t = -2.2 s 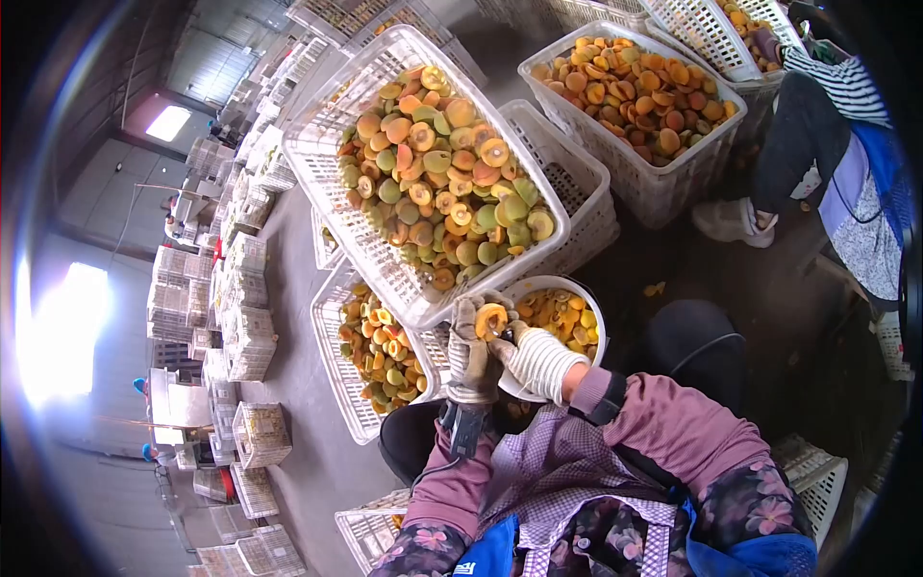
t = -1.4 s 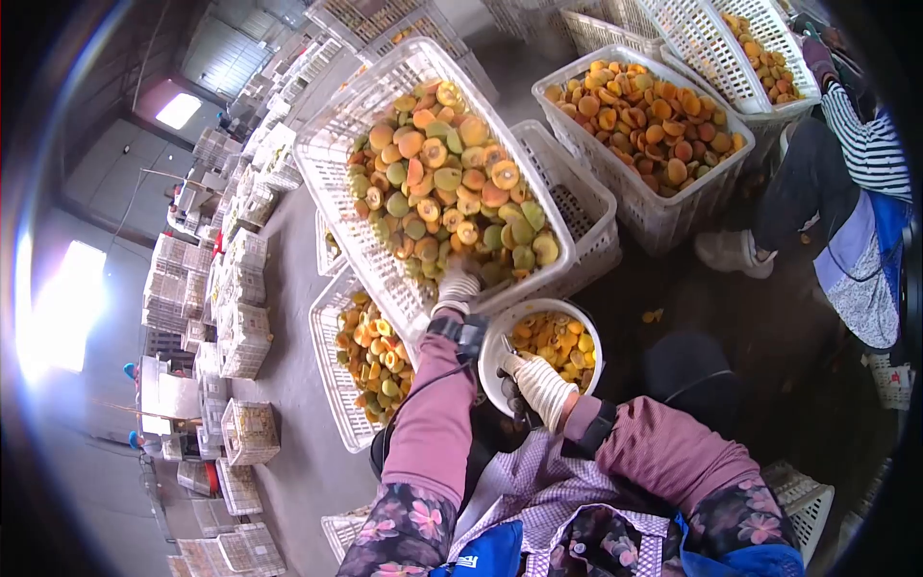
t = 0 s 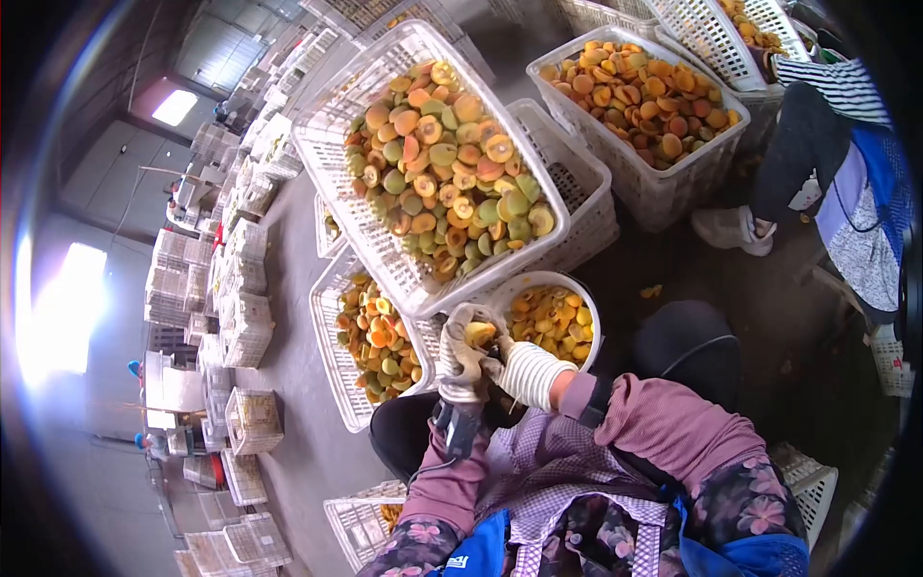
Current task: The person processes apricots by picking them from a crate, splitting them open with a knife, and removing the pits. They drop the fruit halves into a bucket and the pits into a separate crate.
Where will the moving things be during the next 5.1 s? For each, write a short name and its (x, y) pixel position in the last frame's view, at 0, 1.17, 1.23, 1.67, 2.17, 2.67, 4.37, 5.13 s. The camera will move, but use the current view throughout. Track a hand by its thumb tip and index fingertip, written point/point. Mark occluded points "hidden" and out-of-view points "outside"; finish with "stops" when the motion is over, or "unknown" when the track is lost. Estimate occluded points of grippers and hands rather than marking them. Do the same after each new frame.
small metal pitting knife: (492, 348) (508, 301) (502, 308) (496, 336) (464, 355) (480, 319) (493, 317) (502, 319)
yellow-green apricot half: hidden (480, 275) (484, 289) (483, 327) (368, 323) hidden hidden hidden
left hand: (468, 318)/(489, 319) (486, 279)/(483, 253) (484, 299)/(475, 274) (466, 313)/(483, 309) (385, 307)/(374, 306) (384, 336)/(378, 321) (425, 384)/(426, 363) (358, 376)/(352, 365)
right hand: (485, 360)/(497, 348) (497, 306)/(503, 304) (493, 317)/(502, 308) (488, 345)/(502, 330) (472, 376)/(479, 396) (478, 330)/(485, 346) (489, 333)/(497, 343) (499, 336)/(505, 345)

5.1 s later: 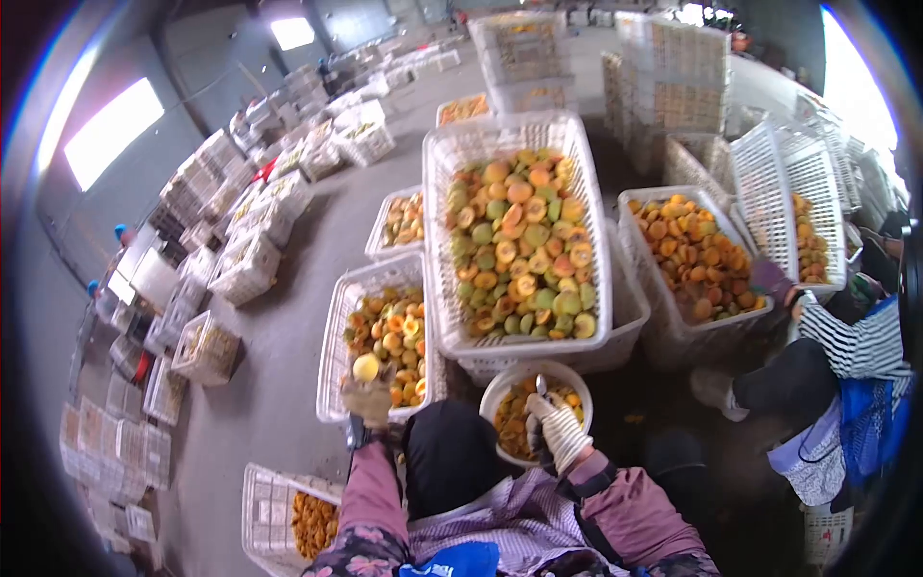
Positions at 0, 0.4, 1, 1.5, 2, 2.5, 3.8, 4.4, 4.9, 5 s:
small metal pitting knife: (541, 387) (552, 382) (520, 392) (544, 352) (565, 329) (558, 330) (530, 388) (523, 397) (492, 407) (499, 419)
pale yellow apricot half: (366, 368) (498, 390) (488, 406) hidden hidden hidden hidden hidden hidden hidden
yellow apricot half: hidden hidden hidden hidden hidden hidden (514, 376) (517, 384) (481, 383) (511, 401)
left hand: (368, 375)/(366, 363) (508, 401)/(509, 381) (492, 414)/(494, 396) (518, 236)/(515, 208) (528, 214)/(532, 200) (488, 318)/(491, 306) (496, 355)/(517, 363) (511, 372)/(521, 374) (477, 362)/(470, 347) (431, 332)/(438, 324)
right hand: (533, 398)/(533, 407) (540, 393)/(535, 398) (508, 416)/(506, 419) (528, 353)/(527, 359) (545, 330)/(544, 340) (551, 334)/(546, 344) (521, 397)/(528, 389) (514, 402)/(511, 401) (494, 417)/(496, 439) (499, 414)/(501, 435)

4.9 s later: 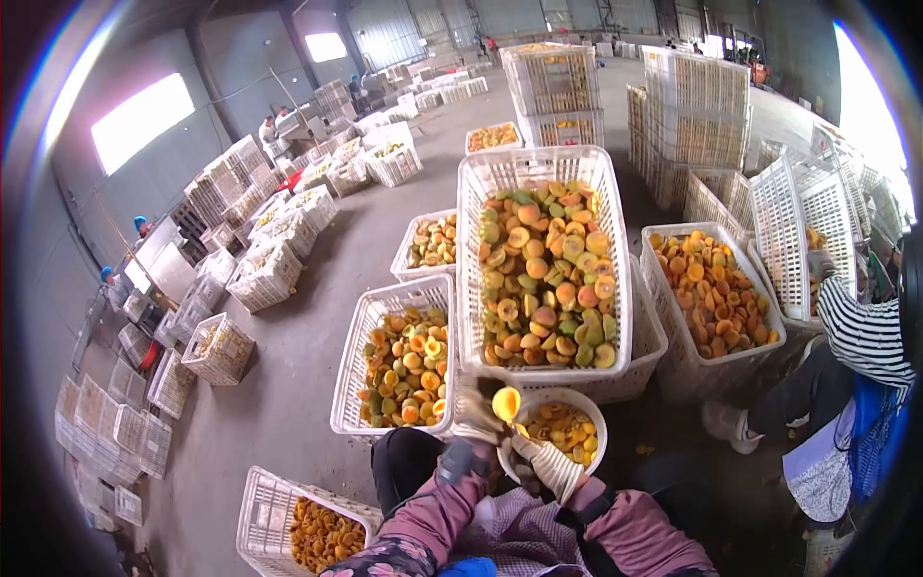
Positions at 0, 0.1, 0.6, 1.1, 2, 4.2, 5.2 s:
small metal pitting knife: (515, 428) (520, 441) (523, 432) (525, 423) (560, 399) (555, 396) (527, 433)
yellow apricot half: (506, 404) (533, 423) (548, 401) (459, 348) hidden hidden hidden
red-blushed apricot half: hidden hidden hidden hidden hidden (543, 364) (526, 416)
left hand: (504, 383)/(497, 369) (459, 353)/(466, 345) (537, 377)/(556, 387) (451, 351)/(471, 349) (510, 352)/(501, 337) (535, 357)/(543, 354) (523, 405)/(535, 411)
right hand: (516, 438)/(517, 459) (521, 435)/(521, 456) (539, 410)/(532, 424) (525, 430)/(525, 452) (556, 406)/(549, 415) (552, 405)/(541, 411) (518, 440)/(516, 438)

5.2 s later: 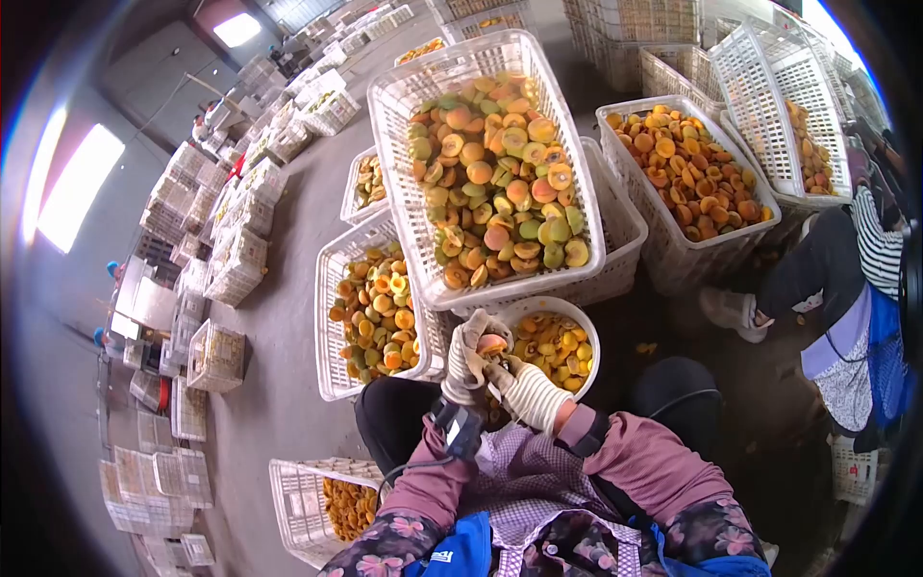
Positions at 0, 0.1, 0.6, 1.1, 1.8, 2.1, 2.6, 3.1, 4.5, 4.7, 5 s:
small metal pitting knife: (500, 361) (488, 373) (517, 321) (509, 335) (511, 353) (491, 368) (504, 343) (514, 323) (499, 347) (515, 353) (498, 367)
yellow-orange apricot half: hidden hidden hidden (501, 328) (499, 342) (495, 352) hidden hidden hidden hidden hidden
left hand: (482, 333)/(501, 335) (487, 328)/(510, 347) (484, 267)/(476, 259) (488, 320)/(495, 306) (482, 321)/(501, 325) (478, 332)/(513, 347) (483, 257)/(478, 245) (502, 328)/(495, 302) (472, 322)/(494, 318) (480, 322)/(502, 319) (483, 326)/(506, 334)
right hand: (490, 372)/(492, 368) (484, 379)/(485, 405) (518, 325)/(512, 348) (503, 346)/(499, 351) (496, 361)/(500, 354) (496, 373)/(496, 402) (510, 334)/(497, 345) (501, 332)/(499, 322) (499, 355)/(491, 363) (503, 361)/(502, 357) (488, 370)/(486, 386)

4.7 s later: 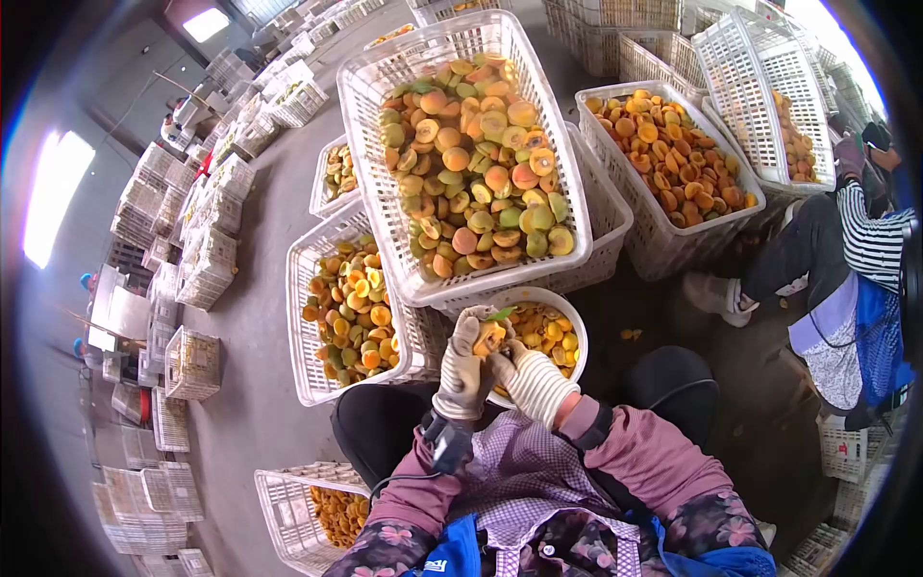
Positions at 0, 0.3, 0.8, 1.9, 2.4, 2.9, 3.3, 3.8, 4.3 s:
small metal pitting knife: (503, 349) (488, 367) (503, 327) (494, 359) (506, 327) (528, 305) (537, 302) (545, 293) (478, 294)
large yellow-orange apricot piece: hidden hidden hidden hidden hidden (488, 279) (508, 314) (462, 302) (467, 282)
left hand: (467, 320)/(489, 316) (469, 324)/(494, 330) (450, 254)/(436, 244) (485, 313)/(495, 335) (446, 220)/(448, 215) (496, 288)/(485, 263) (511, 341)/(498, 297) (484, 319)/(480, 296) (432, 264)/(459, 264)
right hand: (491, 359)/(489, 354) (478, 371)/(475, 387) (503, 337)/(497, 361) (481, 359)/(474, 365) (507, 335)/(499, 363) (518, 310)/(508, 315) (526, 309)/(512, 310) (514, 306)/(516, 297) (474, 305)/(487, 277)

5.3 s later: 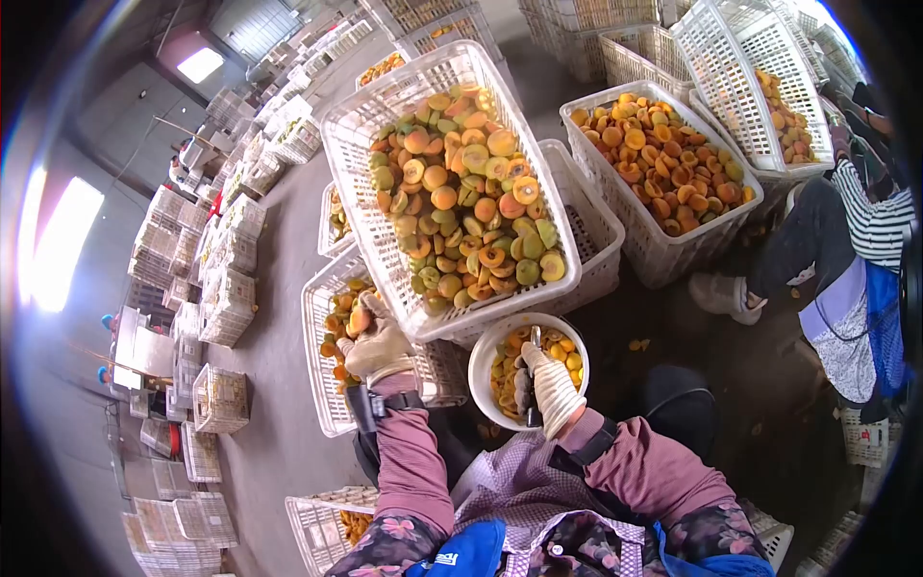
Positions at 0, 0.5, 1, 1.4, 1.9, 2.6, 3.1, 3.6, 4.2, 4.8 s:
small metal pitting knife: (535, 338) (513, 321) (492, 364) (497, 369) (501, 369) (503, 376) (494, 387) (494, 372) (507, 356) (488, 354)
orange apricot half: hidden (475, 285) (480, 357) (488, 357) (492, 360) (491, 371) (481, 385) hidden hidden hidden
left hand: (381, 299)/(371, 305) (464, 284)/(461, 267) (453, 339)/(476, 339) (463, 344)/(485, 342) (473, 351)/(491, 348) (475, 347)/(490, 350) (477, 359)/(491, 374) (434, 289)/(423, 276) (460, 305)/(448, 289) (460, 347)/(477, 333)
right hand: (527, 343)/(522, 366) (514, 330)/(504, 339) (487, 377)/(499, 368) (488, 380)/(498, 366) (490, 381)/(491, 371) (491, 389)/(497, 377) (482, 394)/(483, 394) (493, 374)/(489, 401) (505, 359)/(501, 379) (485, 369)/(495, 357)

